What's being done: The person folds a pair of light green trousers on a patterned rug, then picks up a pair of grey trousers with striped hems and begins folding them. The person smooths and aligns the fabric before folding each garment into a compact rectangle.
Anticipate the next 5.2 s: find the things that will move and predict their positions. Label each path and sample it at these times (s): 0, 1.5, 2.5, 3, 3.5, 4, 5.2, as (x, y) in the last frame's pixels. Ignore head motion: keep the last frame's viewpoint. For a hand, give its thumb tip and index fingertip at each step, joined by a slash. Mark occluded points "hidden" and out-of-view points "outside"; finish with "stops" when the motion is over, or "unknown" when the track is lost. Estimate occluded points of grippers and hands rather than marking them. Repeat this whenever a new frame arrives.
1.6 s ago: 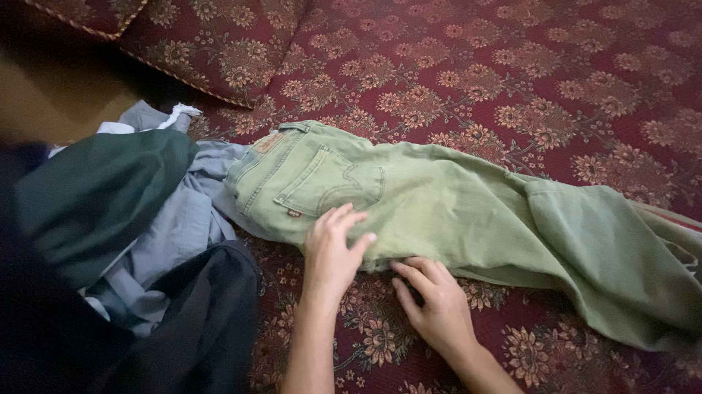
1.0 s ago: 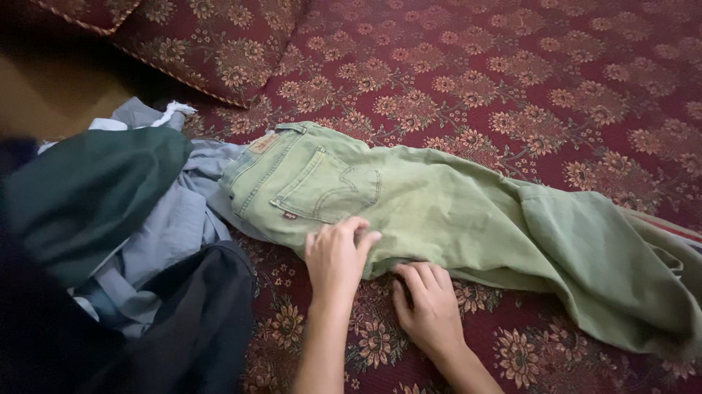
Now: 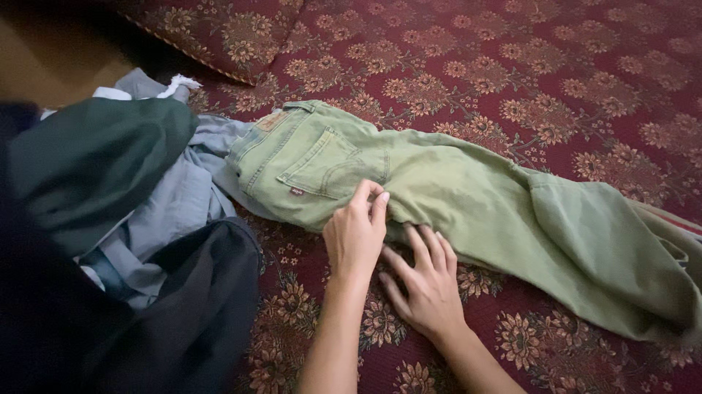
light green trousers: (483, 208) (470, 204) (461, 208) (461, 208) (466, 203) (467, 204) (492, 225)
left hand: (384, 191)/(377, 195) (275, 199)/(249, 190) (269, 192)/(218, 185) (281, 194)/(231, 189) (293, 196)/(245, 198) (287, 190)/(220, 186) (386, 222)/(368, 188)
right hand: (384, 274)/(387, 245) (376, 226)/(377, 216) (382, 238)/(384, 228) (387, 257)/(403, 229) (414, 249)/(424, 229) (403, 257)/(410, 248) (518, 310)/(515, 286)

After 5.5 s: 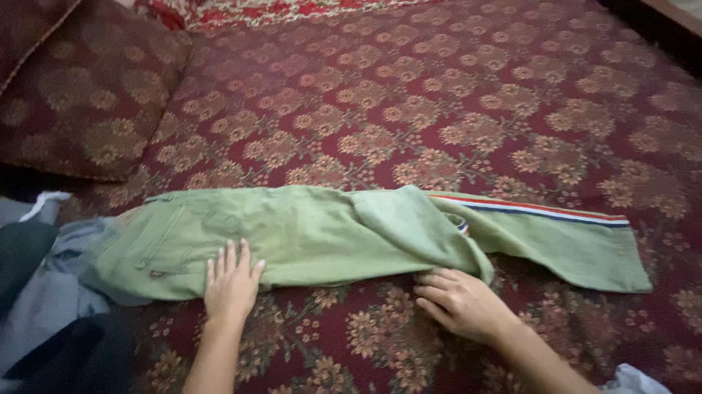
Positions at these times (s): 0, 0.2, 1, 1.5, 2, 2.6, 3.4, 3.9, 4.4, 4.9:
light green trousers: (346, 235) (347, 237) (333, 239) (342, 237) (340, 235) (352, 238) (368, 234) (363, 236) stops
left hand: (262, 261)/(241, 239) (260, 260)/(243, 238) (491, 258)/(480, 255) (466, 259)/(468, 258) (485, 269)/(478, 264) (433, 240)/(420, 214) (484, 240)/(503, 236) (427, 245)/(435, 212) (426, 247)/(438, 211) (420, 237)/(405, 215)
right hand: (421, 305)/(419, 291) (426, 293)/(438, 296) (581, 256)/(584, 254) (619, 228)/(616, 216) (606, 240)/(607, 214) (525, 219)/(536, 194) (612, 214)/(657, 219) (624, 225)/(649, 202) (624, 229)/(653, 230) (628, 251)/(607, 225)

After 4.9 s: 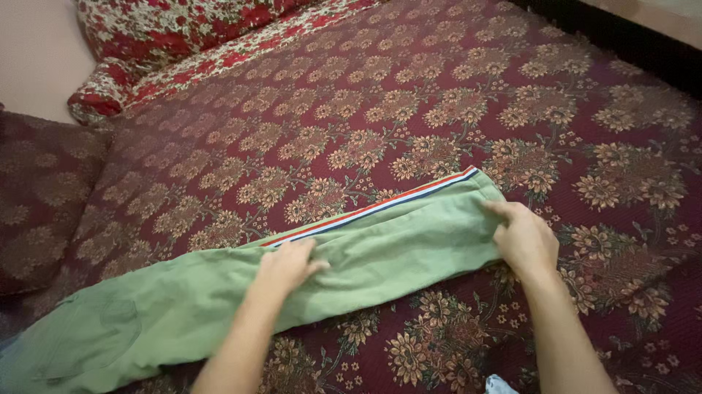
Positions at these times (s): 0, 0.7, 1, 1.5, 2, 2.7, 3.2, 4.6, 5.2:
light green trousers: (258, 290) (268, 274) (267, 270) (265, 277) (310, 289) (315, 286) (328, 278) (323, 282) (280, 296)
left hand: (327, 268)/(310, 250) (293, 244)/(304, 220) (301, 230)/(297, 223) (315, 262)/(305, 233) (323, 289)/(309, 253) (311, 275)/(284, 244) (252, 305)/(230, 279) (193, 324)/(186, 318) (200, 346)/(194, 337)
right hand: (507, 230)/(487, 209) (498, 200)/(488, 183) (485, 197)/(488, 178) (472, 214)/(508, 206) unknown

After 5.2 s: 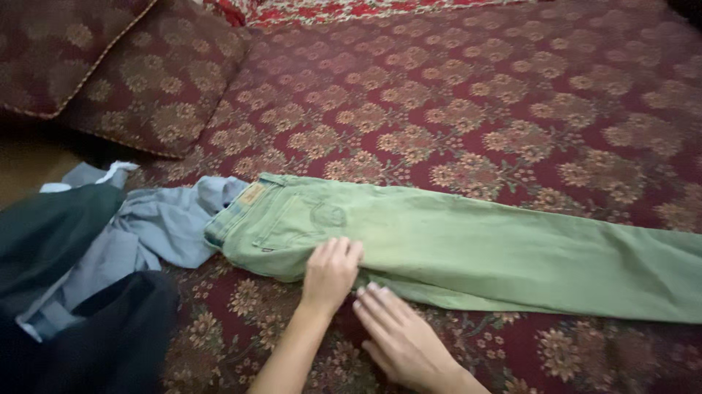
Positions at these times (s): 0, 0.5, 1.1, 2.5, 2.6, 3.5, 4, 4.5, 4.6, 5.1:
light green trousers: (450, 250) (437, 240) (433, 243) (427, 239) (424, 239) (425, 242) (440, 245) (453, 249) (450, 247) (486, 256)
left hand: (354, 262)/(354, 253) (329, 270)/(323, 247) (315, 256)/(311, 251) (259, 243)/(263, 261) (251, 235)/(257, 248) (271, 230)/(213, 215) (337, 251)/(332, 224) (398, 279)/(392, 245) (397, 278)/(391, 242) (397, 282)/(384, 243)
right hand: (368, 346)/(360, 305) (425, 280)/(416, 259) (428, 292)/(429, 281) (423, 302)/(421, 279) (423, 303)/(421, 279) (420, 301)/(415, 276) (421, 298)/(416, 274) (422, 287)/(430, 257) (445, 271)/(466, 237) (650, 271)/(687, 237)

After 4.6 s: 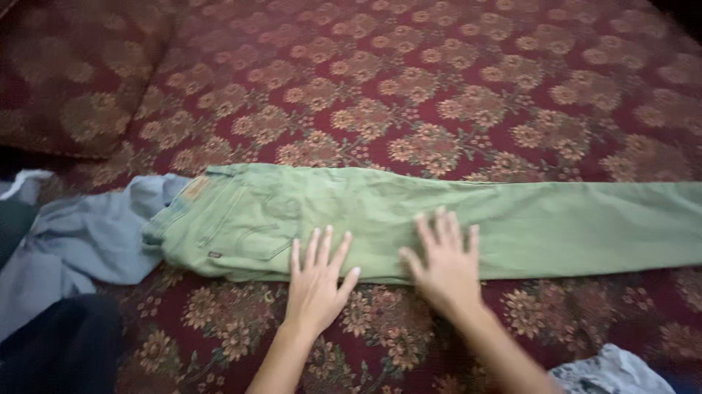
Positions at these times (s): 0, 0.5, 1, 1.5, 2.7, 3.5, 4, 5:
light green trousers: (406, 228) (442, 231) (454, 237) (437, 239) (370, 227) (360, 237) (343, 231) (343, 229)
left hand: (357, 267)/(346, 231) (358, 270)/(341, 232) (360, 272)/(327, 231) (364, 278)/(332, 237) (368, 236)/(356, 246) (321, 232)/(332, 199) (215, 217)/(227, 186) (247, 235)/(227, 215)
right hand: (404, 252)/(421, 215) (589, 222)/(617, 186) outside outside (520, 228)/(511, 213) (485, 240)/(486, 215) (459, 249)/(461, 217) (443, 248)/(437, 203)

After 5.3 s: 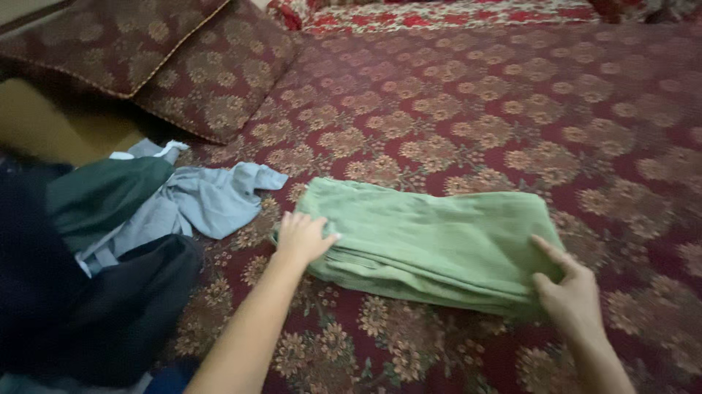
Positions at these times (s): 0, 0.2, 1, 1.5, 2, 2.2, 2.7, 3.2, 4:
light green trousers: (422, 247) (468, 257) (495, 270) (465, 253) (446, 246) (448, 246) (445, 246) (431, 244) (430, 253)
left hand: (340, 236)/(323, 223) (384, 246)/(367, 235) (481, 297)/(506, 224) (477, 259)/(496, 232) (463, 262)/(479, 235) (462, 272)/(474, 244) (477, 288)/(482, 251) (472, 273)/(476, 243) (467, 304)/(471, 279)
right hand: (537, 278)/(535, 236) (606, 290)/(600, 248) (617, 292)/(631, 269) (562, 253)/(578, 210) (507, 246)/(521, 200) (513, 244)/(527, 196) (506, 247)/(510, 194) (454, 259)/(448, 200) (376, 259)/(376, 216)

